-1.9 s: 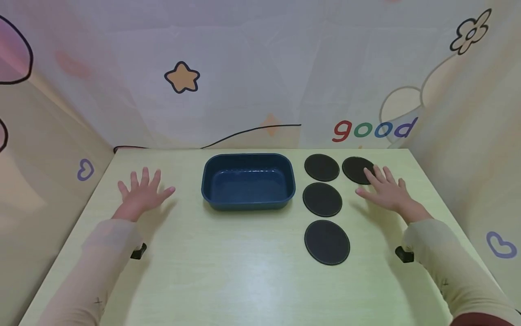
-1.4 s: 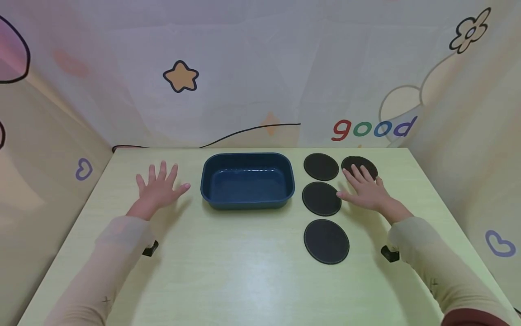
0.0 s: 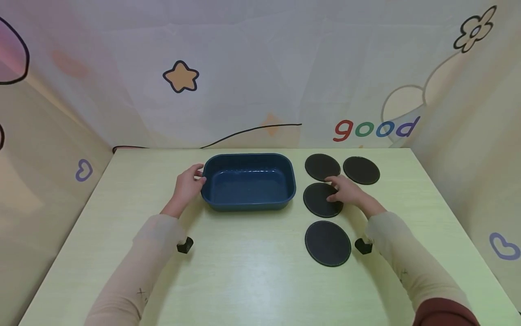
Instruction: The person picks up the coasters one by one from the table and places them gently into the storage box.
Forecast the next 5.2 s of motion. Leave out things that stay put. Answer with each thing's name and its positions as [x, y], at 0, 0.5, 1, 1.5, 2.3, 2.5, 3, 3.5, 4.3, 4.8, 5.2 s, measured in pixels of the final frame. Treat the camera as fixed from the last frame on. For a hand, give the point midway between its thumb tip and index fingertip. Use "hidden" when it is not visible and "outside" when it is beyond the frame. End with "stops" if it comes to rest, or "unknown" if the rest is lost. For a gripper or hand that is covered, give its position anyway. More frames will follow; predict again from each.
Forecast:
black round coaster: [323, 199] [323, 200] [322, 202] [323, 200] [319, 192] [309, 189] [280, 183] [256, 179] [236, 180] [235, 186] [235, 187]
right hand: [325, 188] [325, 188] [326, 189] [329, 185] [328, 176] [320, 174] [294, 169] [273, 168] [255, 172] [257, 173] [263, 173]

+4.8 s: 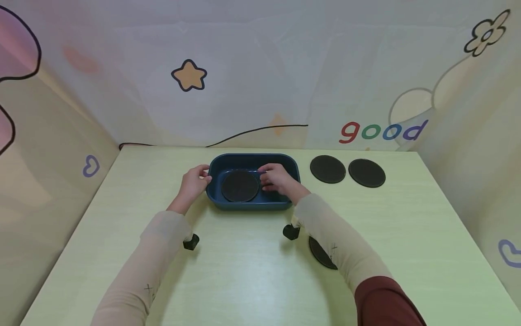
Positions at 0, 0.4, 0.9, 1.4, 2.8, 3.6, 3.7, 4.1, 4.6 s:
right hand: [262, 173] [268, 173] [285, 181] [305, 197] [320, 225] [320, 224] [320, 224] [322, 225] [326, 226]

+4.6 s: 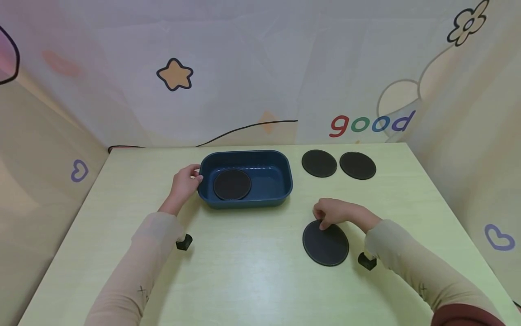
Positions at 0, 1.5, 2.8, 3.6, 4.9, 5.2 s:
black round coaster: [326, 243] [299, 218] [243, 176] [231, 180] stops
right hand: [319, 220] [307, 196] [263, 166] [249, 171] [257, 168] [260, 165]

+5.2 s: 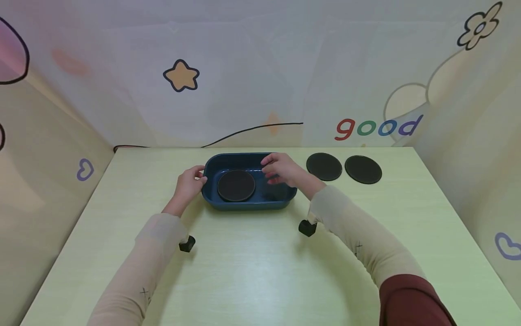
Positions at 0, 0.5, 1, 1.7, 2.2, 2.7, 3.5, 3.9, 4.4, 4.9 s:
black round coaster: [324, 167] [324, 167] [324, 167] [324, 167] [323, 166] [323, 167] [323, 180] stops
right hand: [265, 167] [283, 157] [305, 152] [317, 155] [318, 157] [319, 161] [323, 172] [325, 176] [325, 178] [326, 172]

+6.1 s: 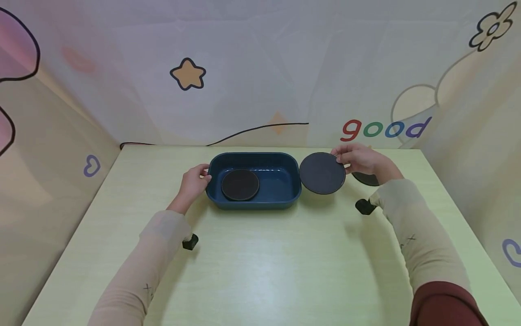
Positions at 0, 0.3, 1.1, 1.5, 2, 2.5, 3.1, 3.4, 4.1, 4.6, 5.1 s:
black round coaster: [322, 173] [309, 172] [267, 171] [252, 175] [242, 178] [240, 182] stops
right hand: [330, 159] [318, 157] [282, 159] [269, 163] [259, 168] [258, 172] [265, 165] [272, 162] [305, 152] [333, 149] [351, 151]

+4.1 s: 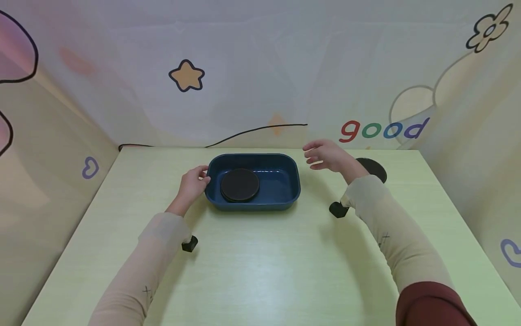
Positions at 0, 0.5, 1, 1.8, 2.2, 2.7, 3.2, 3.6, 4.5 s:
black round coaster: [369, 171] [369, 171] [369, 171] [368, 172] [367, 173] [366, 173] [360, 172] [357, 178] [347, 182]
right hand: [304, 153] [332, 150] [350, 152] [359, 161] [362, 165] [366, 168] [366, 173] [365, 176] [354, 178]

